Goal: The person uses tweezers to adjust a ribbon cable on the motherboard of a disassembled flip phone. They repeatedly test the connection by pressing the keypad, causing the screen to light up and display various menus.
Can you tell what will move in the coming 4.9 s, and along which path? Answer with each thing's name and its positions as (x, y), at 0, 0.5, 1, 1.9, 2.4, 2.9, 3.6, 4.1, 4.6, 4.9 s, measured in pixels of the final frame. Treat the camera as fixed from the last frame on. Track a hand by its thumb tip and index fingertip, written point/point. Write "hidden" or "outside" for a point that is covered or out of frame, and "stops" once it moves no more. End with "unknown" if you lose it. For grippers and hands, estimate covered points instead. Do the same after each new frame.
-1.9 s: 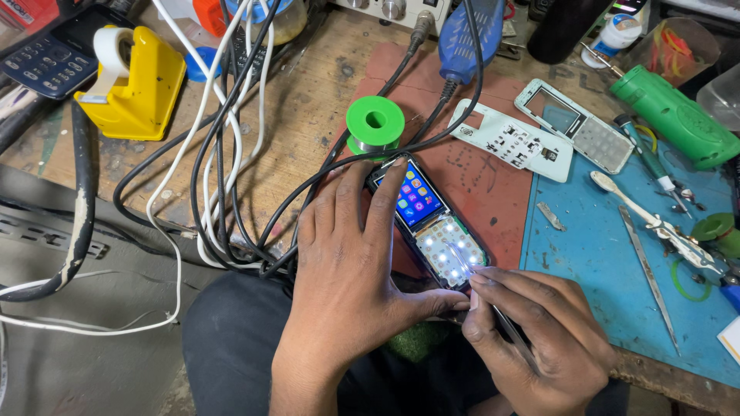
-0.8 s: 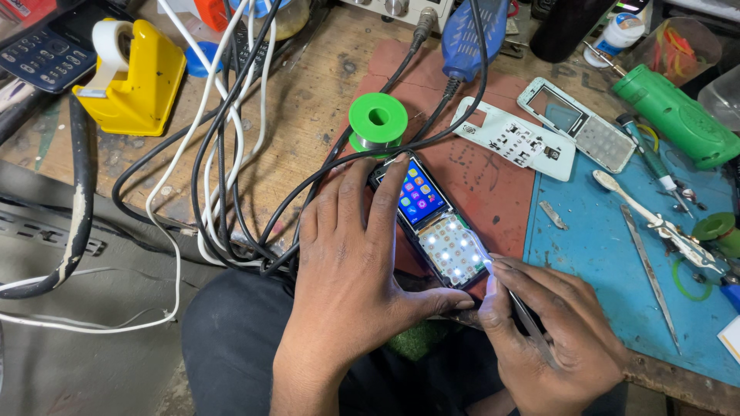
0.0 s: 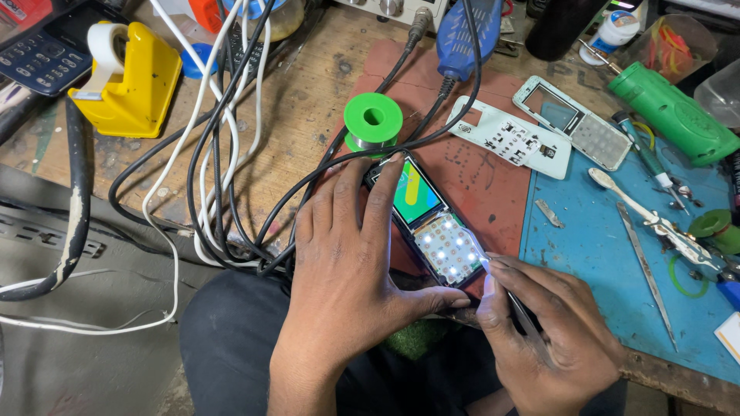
curved metal tweezers: (510, 297) (506, 294) (522, 283) (547, 249) stops
white toothbrush: (654, 220) (654, 220) (654, 220) (654, 220) (731, 226) (509, 317) (508, 280) (503, 291) (486, 305) (477, 301)
left hand: (464, 304)/(389, 155) (463, 304)/(389, 156) (459, 301)/(389, 155) (459, 303)/(386, 156) (462, 300)/(388, 154) (456, 297)/(383, 151) (457, 294)/(357, 141) (458, 292)/(363, 141) stops
right hand: (488, 283)/(504, 262) (486, 282)/(508, 261) (507, 275)/(521, 255) (665, 241)/(676, 228) (673, 256)/(684, 234) (495, 325)/(494, 296) (478, 283)/(481, 252) (481, 285)/(484, 256) (486, 299)/(487, 266) (473, 287)/(476, 259)

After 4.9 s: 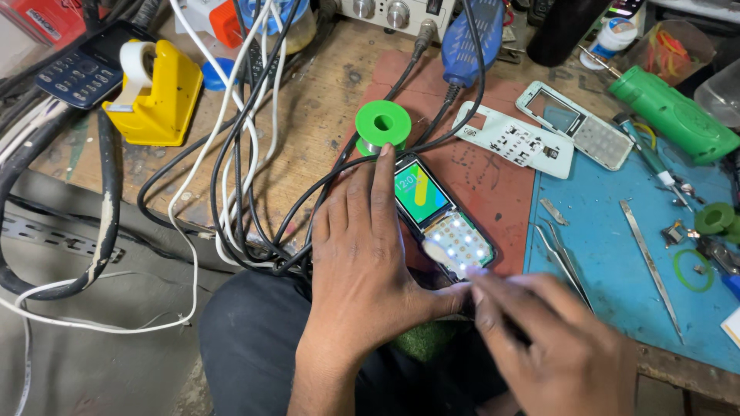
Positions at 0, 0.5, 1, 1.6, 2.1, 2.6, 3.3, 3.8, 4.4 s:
white toothbrush: (486, 296) (504, 285) (507, 267) (516, 272) (516, 268) (518, 272) (543, 289) (533, 290) (493, 291)
right hand: (482, 286)/(484, 259) (493, 296)/(493, 265) (505, 271)/(507, 247) (500, 278)/(503, 251) (487, 279)/(491, 250) (499, 288)/(499, 259) (524, 310)/(526, 277) (514, 304)/(516, 274) (484, 291)/(486, 260)

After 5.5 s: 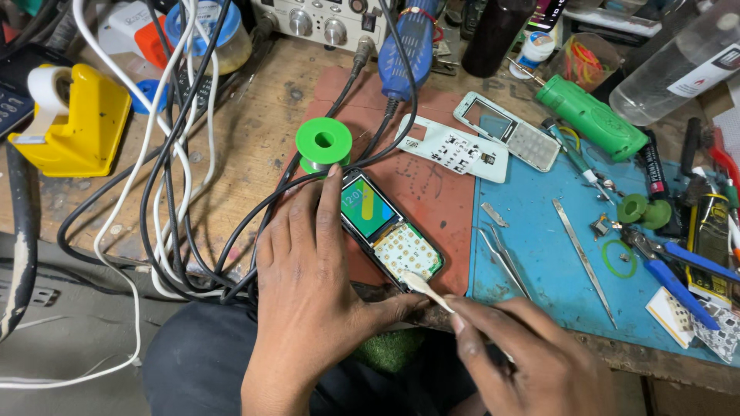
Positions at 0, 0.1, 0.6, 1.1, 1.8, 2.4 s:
white toothbrush: (462, 320) (441, 303) (438, 295) (477, 315) (464, 291) (581, 247)
left hand: (419, 302)/(326, 169) (419, 300)/(324, 167) (421, 298)/(331, 166) (424, 304)/(333, 162) (423, 304)/(337, 161) (426, 306)/(348, 166)
right hand: (459, 325)/(453, 297) (442, 314)/(435, 285) (438, 310)/(434, 278) (468, 318)/(464, 290) (461, 304)/(458, 274) (574, 251)/(596, 234)

